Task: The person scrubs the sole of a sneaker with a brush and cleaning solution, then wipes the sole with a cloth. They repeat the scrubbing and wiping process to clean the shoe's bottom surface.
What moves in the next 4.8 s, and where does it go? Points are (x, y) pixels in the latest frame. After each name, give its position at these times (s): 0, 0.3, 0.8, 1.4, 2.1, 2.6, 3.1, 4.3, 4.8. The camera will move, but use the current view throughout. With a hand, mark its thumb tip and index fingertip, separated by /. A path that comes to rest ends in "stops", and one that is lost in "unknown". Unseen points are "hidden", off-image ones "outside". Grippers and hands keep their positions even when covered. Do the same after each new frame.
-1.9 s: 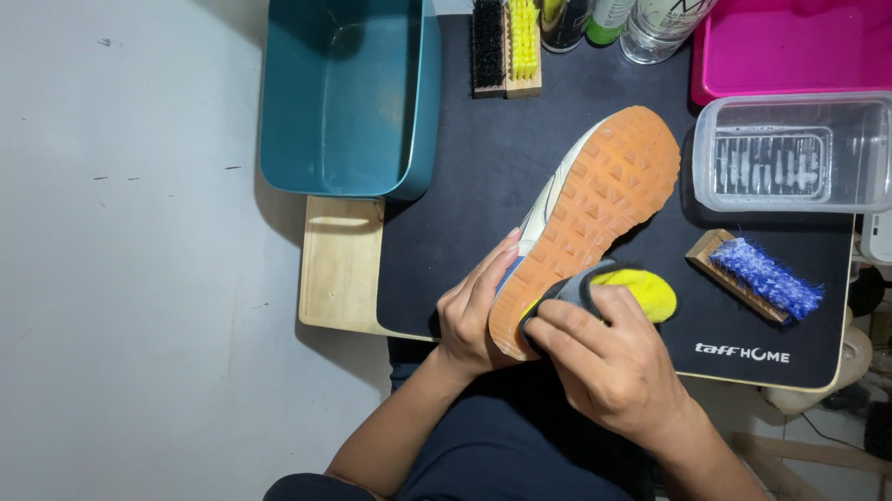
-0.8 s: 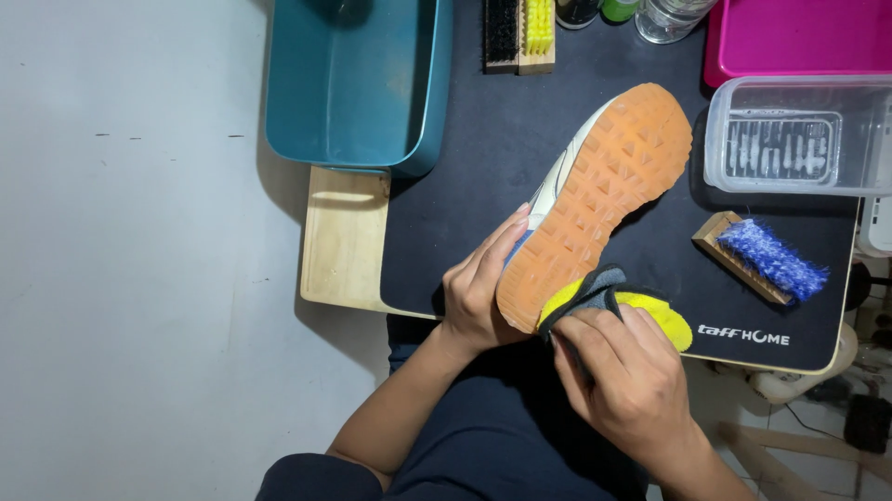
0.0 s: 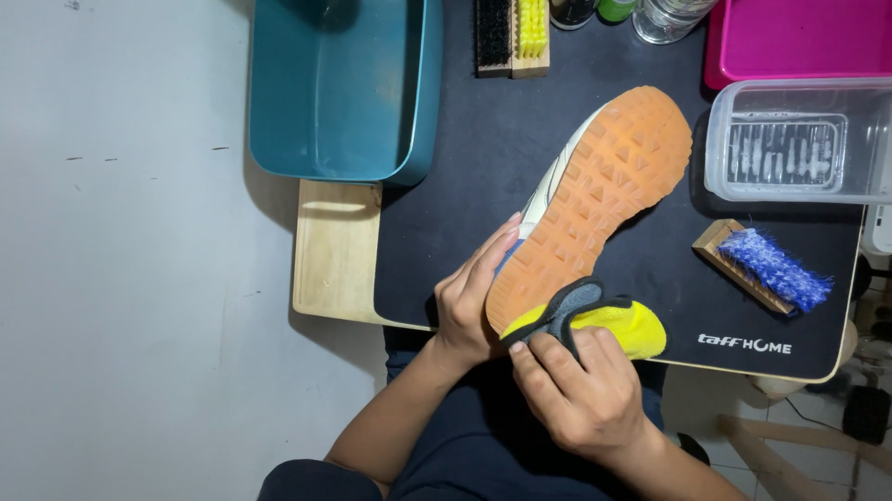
white sneaker with orange sole: (587, 209) (574, 201) (551, 176) (543, 172) (578, 187) (578, 189) (580, 204) stops
yellow and gray cloth: (585, 320) (611, 317) (610, 332) (603, 338) (601, 344) (601, 343) (596, 345) (482, 379) (378, 316)
left hand: (513, 282)/(511, 233) (556, 304)/(494, 212) (531, 291)/(465, 196) (519, 286)/(457, 213) (536, 295)/(482, 226) (513, 287)/(480, 227) (531, 306)/(479, 222) (475, 446)/(464, 417) (351, 320)/(352, 309)
right hand: (515, 360)/(520, 347) (589, 348)/(603, 347) (604, 362)/(616, 363) (609, 368)/(613, 366) (609, 372)/(613, 369) (607, 371)/(611, 367) (598, 372)/(602, 369) (510, 477)/(506, 408) (649, 381)/(639, 359)

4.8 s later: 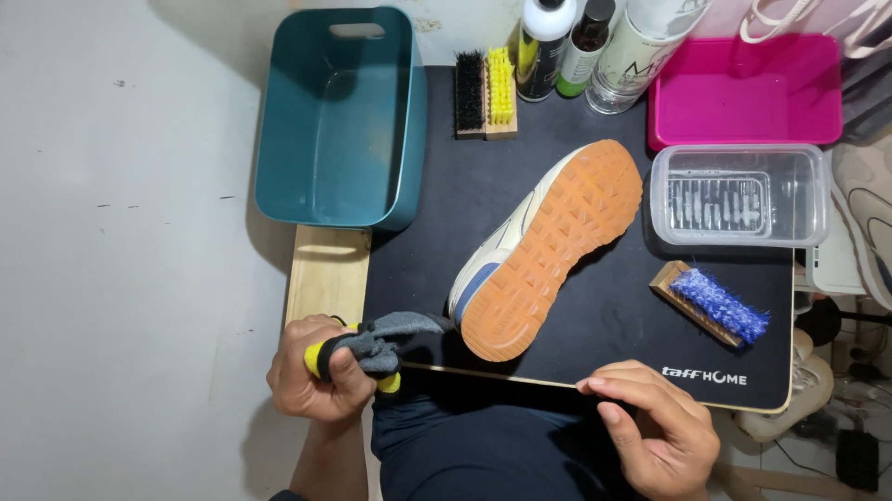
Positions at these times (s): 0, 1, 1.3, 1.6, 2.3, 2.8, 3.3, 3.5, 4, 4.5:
yellow and gray cloth: (365, 352) (343, 290) stops
left hand: (340, 347)/(341, 340) (345, 332)/(353, 320) (389, 315)/(400, 281) (413, 310)/(407, 282) (528, 352)/(470, 257) (531, 351)/(479, 258) (531, 345)/(481, 259) (527, 337)/(482, 251) (525, 330)/(483, 245) (529, 336)/(487, 242)
right hand: (603, 401)/(595, 382) (660, 361)/(645, 336) (632, 353)/(633, 335) (623, 341)/(625, 325) (610, 340)/(609, 327) (611, 342)/(608, 333) (617, 344)/(614, 335) (623, 341)/(620, 332) (610, 325)/(609, 317) (739, 341)/(822, 326)

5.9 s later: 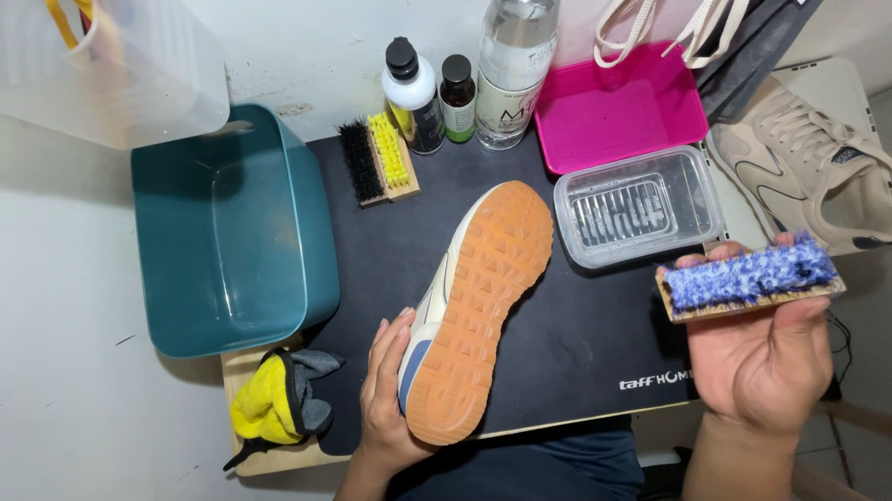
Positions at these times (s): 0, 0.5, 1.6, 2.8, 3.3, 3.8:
wooden brush with blue bristles: (750, 281) (762, 198) (652, 197) (651, 199) (638, 210) (611, 205)
left hand: (467, 419)/(405, 335) (466, 410)/(408, 329) (475, 419)/(408, 333) (469, 425)/(388, 343) (468, 410)/(404, 330) (465, 409)/(401, 332)
right hand: (812, 293)/(780, 242) (851, 200)/(777, 155) (642, 211)/(663, 172) (634, 215)/(667, 179) (616, 228)/(646, 185) (605, 225)/(607, 180)

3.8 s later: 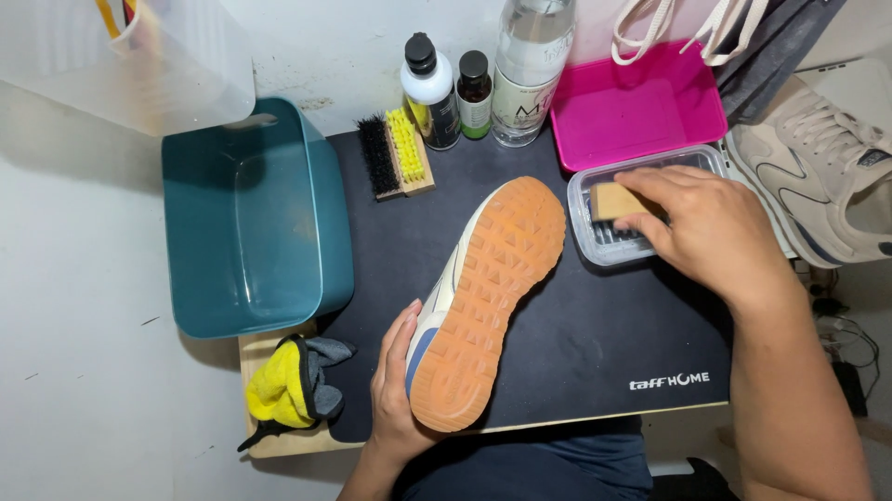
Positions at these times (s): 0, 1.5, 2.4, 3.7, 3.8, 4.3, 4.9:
white sneaker with orange sole: (484, 302) (474, 316) (460, 321) (452, 317) (455, 312) (452, 316) (445, 322)
wooden brush with blue bristles: (624, 202) (704, 188) (547, 375) (485, 317) (435, 434) (444, 443) (467, 286)
left hand: (471, 397)/(411, 319) (468, 413)/(396, 351) (475, 409)/(393, 351) (455, 394)/(400, 346) (436, 382)/(396, 343) (412, 380)/(393, 346) (456, 390)/(400, 348)
right hand: (617, 221)/(621, 177) (750, 188)/(715, 150) (621, 349)/(536, 347) (454, 353)/(468, 300) outside/(403, 461) outside/(411, 477) (434, 312)/(446, 271)

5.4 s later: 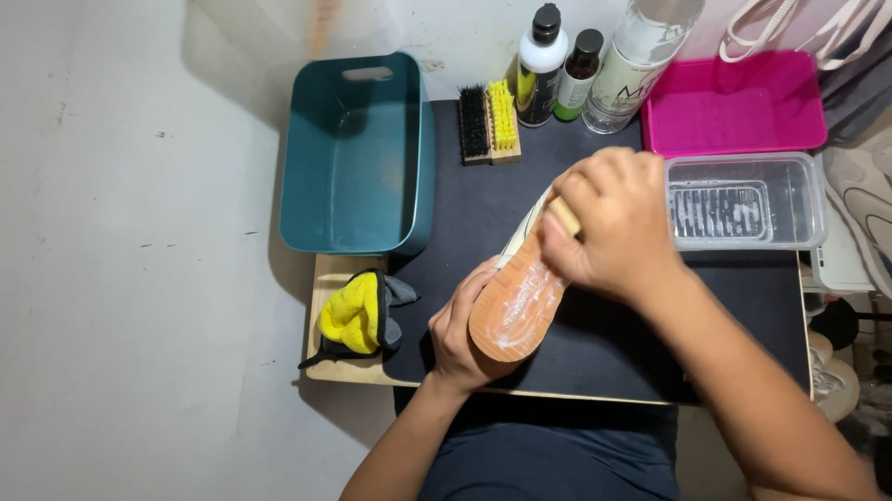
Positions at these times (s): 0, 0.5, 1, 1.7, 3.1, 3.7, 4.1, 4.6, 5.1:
white sneaker with orange sole: (541, 259) (554, 256) (558, 250) (550, 250) (541, 251) (546, 249) (544, 250) (552, 244) (551, 247)
wooden brush with blue bristles: (577, 203) (559, 228) (535, 299) (569, 238) (575, 186) (541, 281) (565, 254) (536, 322) (530, 347)
left hand: (535, 323)/(492, 275) (534, 320)/(495, 272) (502, 313)/(491, 277) (519, 320)/(485, 271) (522, 332)/(490, 275) (495, 317)/(490, 277) (512, 320)/(488, 276) (490, 313)/(490, 277) (492, 315)/(492, 281)
right hand: (538, 218)/(559, 197) (516, 246)/(533, 215) (488, 347)/(497, 316) (528, 258)/(536, 226) (540, 190)/(560, 176) (500, 338)/(505, 287) (525, 274)/(542, 242) (488, 387)/(500, 350) (500, 430)/(499, 400)

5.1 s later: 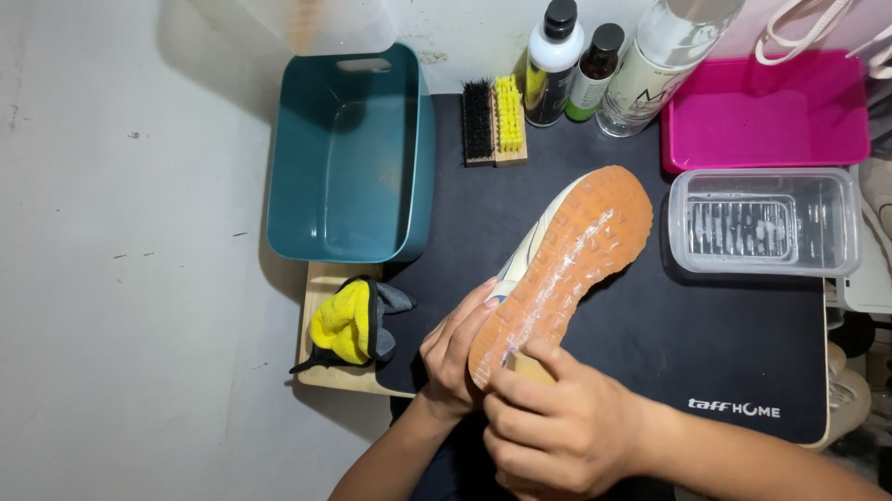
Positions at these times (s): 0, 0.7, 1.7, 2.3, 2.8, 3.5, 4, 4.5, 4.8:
white sneaker with orange sole: (557, 271) (550, 279) (535, 270) (538, 261) (536, 264) (541, 277) (524, 288) (514, 277) (514, 274)
wooden brush with blue bristles: (530, 381) (581, 256) (520, 325) (539, 333) (553, 292) (684, 338) (675, 354) stops
left hand: (490, 344)/(491, 304) (508, 351)/(487, 302) (491, 366)/(476, 297) (506, 345)/(473, 293) (517, 344)/(469, 291) (536, 374)/(447, 301) (503, 373)/(434, 309) (491, 359)/(426, 301) (492, 371)/(425, 302)
right hand: (492, 476)/(494, 436) (536, 261)/(556, 248) (463, 386)/(481, 343) (497, 405)/(491, 375) (507, 347)/(514, 311) (658, 355)/(679, 311) (677, 366)/(698, 351) (647, 368)/(724, 339) (627, 377)/(714, 355)

